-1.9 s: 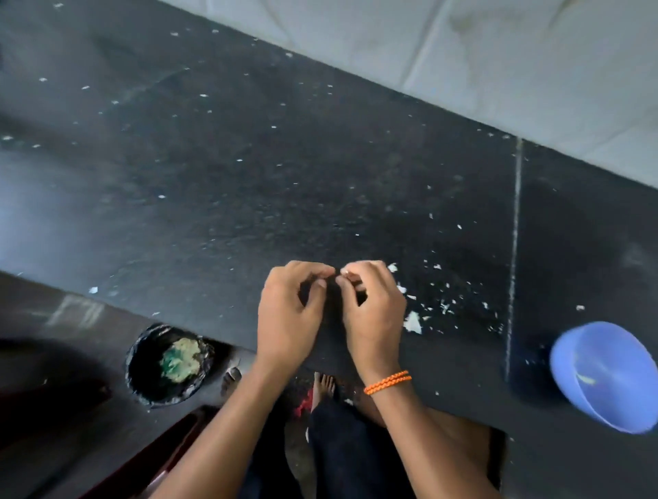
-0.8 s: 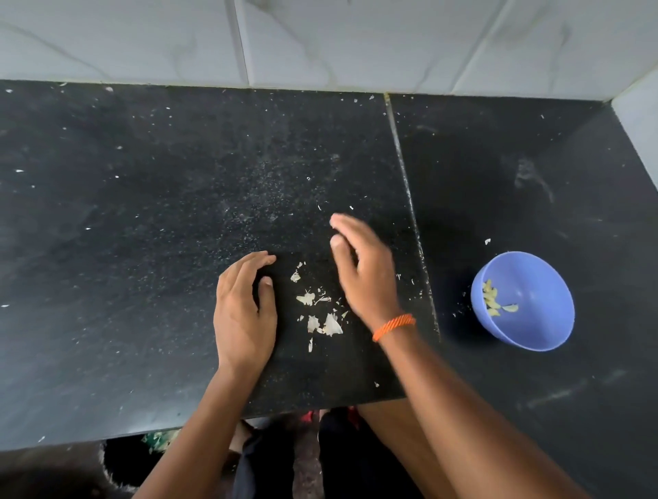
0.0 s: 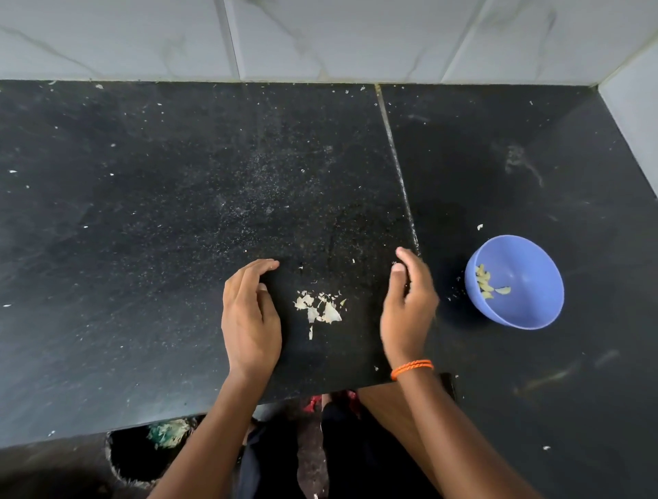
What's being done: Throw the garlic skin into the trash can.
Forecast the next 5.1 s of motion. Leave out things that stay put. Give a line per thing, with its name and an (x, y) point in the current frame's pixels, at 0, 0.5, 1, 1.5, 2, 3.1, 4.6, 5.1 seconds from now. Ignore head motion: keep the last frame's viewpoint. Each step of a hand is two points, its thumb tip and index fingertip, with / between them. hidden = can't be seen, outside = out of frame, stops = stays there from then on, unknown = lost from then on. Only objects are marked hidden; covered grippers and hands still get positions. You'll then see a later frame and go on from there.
pile of white garlic skins: (320, 310) (294, 306) (296, 305) (286, 308) (286, 305) (159, 368) hidden hidden
left hand: (254, 297)/(275, 266) (244, 290)/(261, 268) (262, 298)/(281, 285) (250, 311)/(266, 288) (235, 319)/(253, 291) (91, 370)/(121, 356) (148, 431)/(166, 414) (160, 436)/(161, 427)
right hand: (402, 268)/(398, 254) (321, 278)/(303, 258) (336, 291)/(321, 284) (307, 326)/(292, 291) (281, 323)/(275, 299) (171, 361)/(163, 356) unknown

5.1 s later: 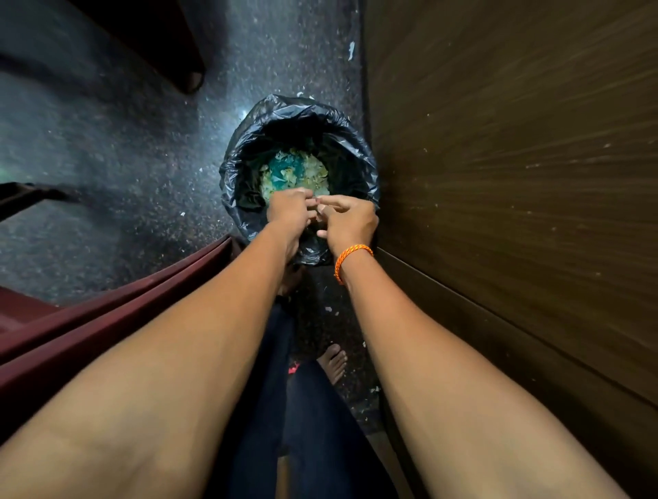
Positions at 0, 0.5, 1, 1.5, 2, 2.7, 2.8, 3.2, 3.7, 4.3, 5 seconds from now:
left hand: (300, 198)/(313, 197) (297, 194)/(311, 189) (320, 179)/(335, 190) (296, 191)/(310, 192) (325, 199)/(337, 200) unknown
right hand: (325, 211)/(320, 203) (325, 197)/(320, 199) (307, 189)/(307, 181) (322, 216)/(317, 206) (362, 225)/(360, 239) unknown

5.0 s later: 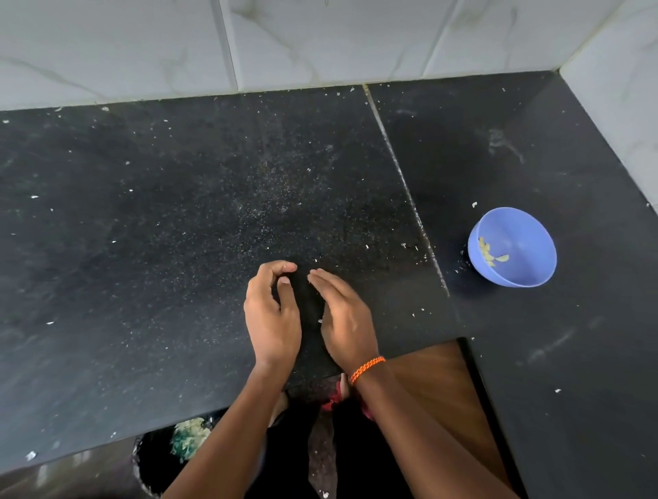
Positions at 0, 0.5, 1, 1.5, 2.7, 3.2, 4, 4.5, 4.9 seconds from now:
few small garlic skin scraps: hidden (319, 319) (321, 321) hidden (160, 470) hidden hidden hidden hidden
left hand: (278, 282)/(293, 270) (279, 293)/(295, 279) (272, 295)/(287, 281) (263, 299)/(277, 288) outside/(168, 496) (178, 453)/(181, 444) (173, 459)/(186, 448) (185, 450)/(182, 441) unknown
right hand: (335, 305)/(314, 273) (348, 342)/(318, 311) (332, 338)/(317, 315) (320, 357)/(305, 343) (162, 479)/(151, 486) (184, 435)/(176, 439) (182, 435)/(184, 438) (179, 435)/(184, 439) unknown

